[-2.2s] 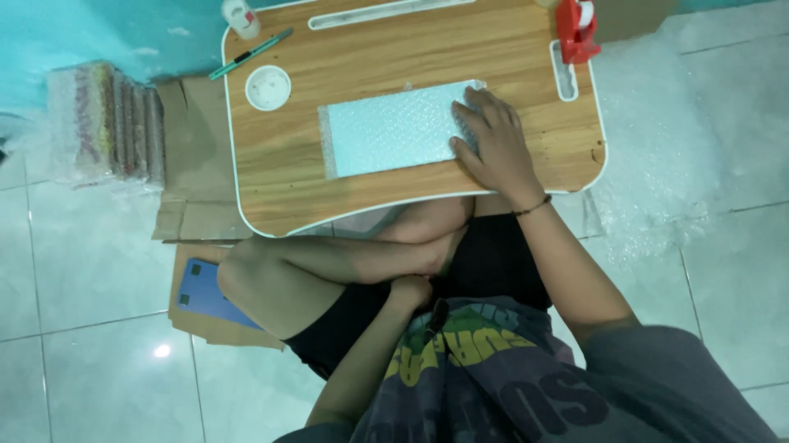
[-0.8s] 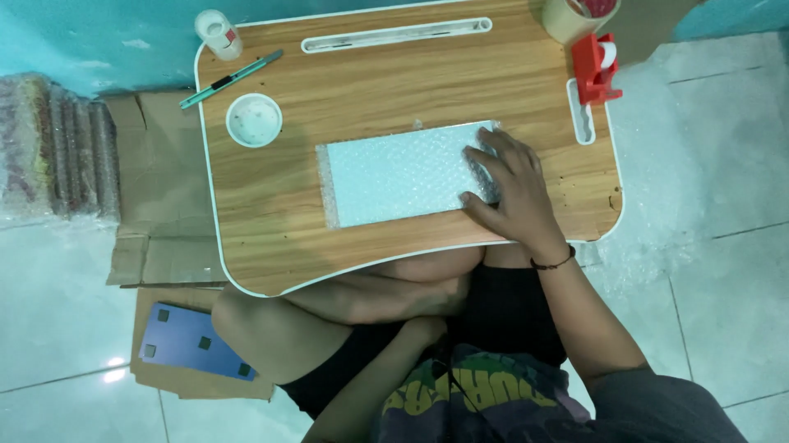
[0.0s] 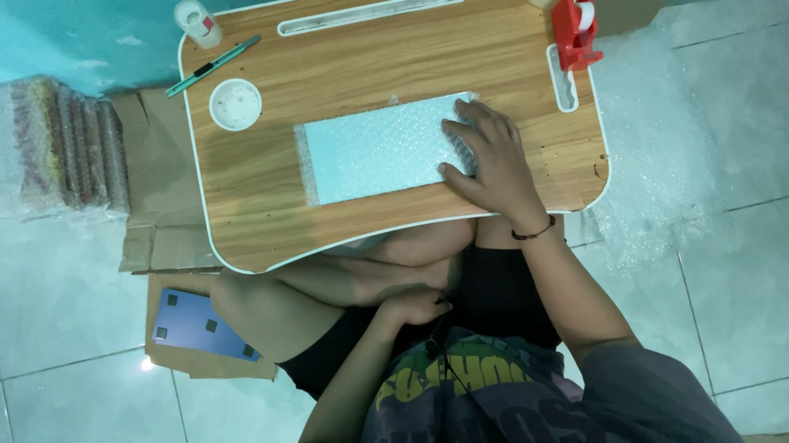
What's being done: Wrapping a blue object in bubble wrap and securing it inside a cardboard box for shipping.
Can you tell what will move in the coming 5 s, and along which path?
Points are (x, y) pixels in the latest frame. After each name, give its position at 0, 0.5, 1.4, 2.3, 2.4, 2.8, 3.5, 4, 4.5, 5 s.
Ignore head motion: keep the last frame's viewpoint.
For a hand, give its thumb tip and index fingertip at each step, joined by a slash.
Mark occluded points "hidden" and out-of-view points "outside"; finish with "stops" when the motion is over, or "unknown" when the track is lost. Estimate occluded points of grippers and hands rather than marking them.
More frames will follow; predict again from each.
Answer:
flattened cardboard sheet with slit flaps: (163, 180) (163, 180) (163, 180) (166, 204) (155, 203) (110, 225) (32, 266) outside (44, 195) outside
left hand: (453, 305)/(437, 305) (420, 292)/(416, 293) (204, 280)/(206, 275) (186, 256)/(184, 245) (166, 263)/(164, 250) (122, 287)/(129, 268) (29, 304)/(34, 277) outside (43, 281)/(58, 269) (20, 354)/(6, 329)
right hand: (438, 166)/(441, 125) (432, 165)/(435, 125) (418, 161)/(418, 123) (432, 154)/(420, 121) (430, 153)/(416, 122) (426, 153)/(416, 120) (310, 238)/(299, 186) (149, 234)/(156, 210) (167, 176)/(172, 140) (180, 192)/(154, 137)

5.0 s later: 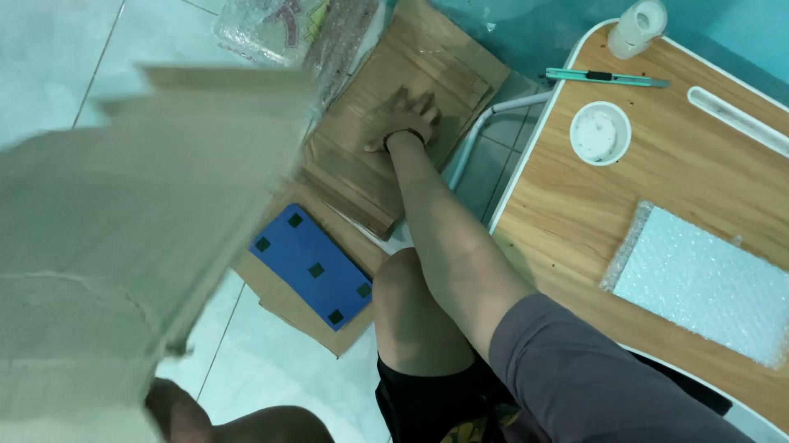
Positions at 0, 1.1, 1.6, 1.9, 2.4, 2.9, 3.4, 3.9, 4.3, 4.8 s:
bubble-wrapped blue and white flat package: (703, 283) (703, 283) (703, 283) (703, 283) (703, 283) (703, 283) (659, 323) (653, 306) (649, 291) (618, 315)
flattened cardboard sheet with slit flaps: (117, 240) (592, 270) outside (784, 387) outside (752, 404) (699, 371) (769, 396) (784, 405) (752, 387)
left hand: (254, 260)/(252, 214) (423, 361)/(429, 319) outside/(528, 402) outside/(543, 375) (629, 434)/(590, 353) (503, 431)/(515, 361) (489, 426)/(496, 350) (535, 426)/(560, 373) (613, 425)/(611, 413) (544, 428)/(538, 395)
right hand: (383, 146)/(410, 86) (706, 299)/(698, 283) outside/(788, 353) outside outside/(777, 415) (766, 397)/(765, 359) (690, 412)/(744, 333) unknown

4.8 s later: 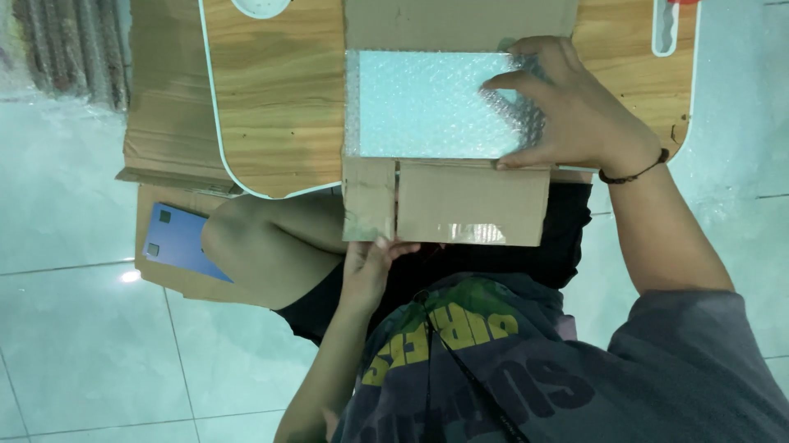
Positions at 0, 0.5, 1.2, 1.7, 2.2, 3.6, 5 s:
bubble-wrapped blue and white flat package: (444, 105) (442, 101) (454, 85) (461, 78) (485, 73) (444, 99) (461, 48)
flattened cardboard sheet with slit flaps: (454, 86) (453, 81) (463, 77) (455, 79) (455, 85) (461, 83) outside
left hand: (382, 240)/(385, 218) (370, 218)/(377, 191) (406, 210)/(405, 192) (411, 217)/(378, 190) (396, 224)/(374, 192) (392, 219)/(374, 192) (406, 137)/(372, 71)
right hand: (506, 169)/(490, 89) (495, 160)/(485, 89) (542, 97)/(546, 89) (505, 130)/(513, 83) (534, 65)/(532, 31) (507, 160)/(481, 69) (532, 76)/(532, 27)

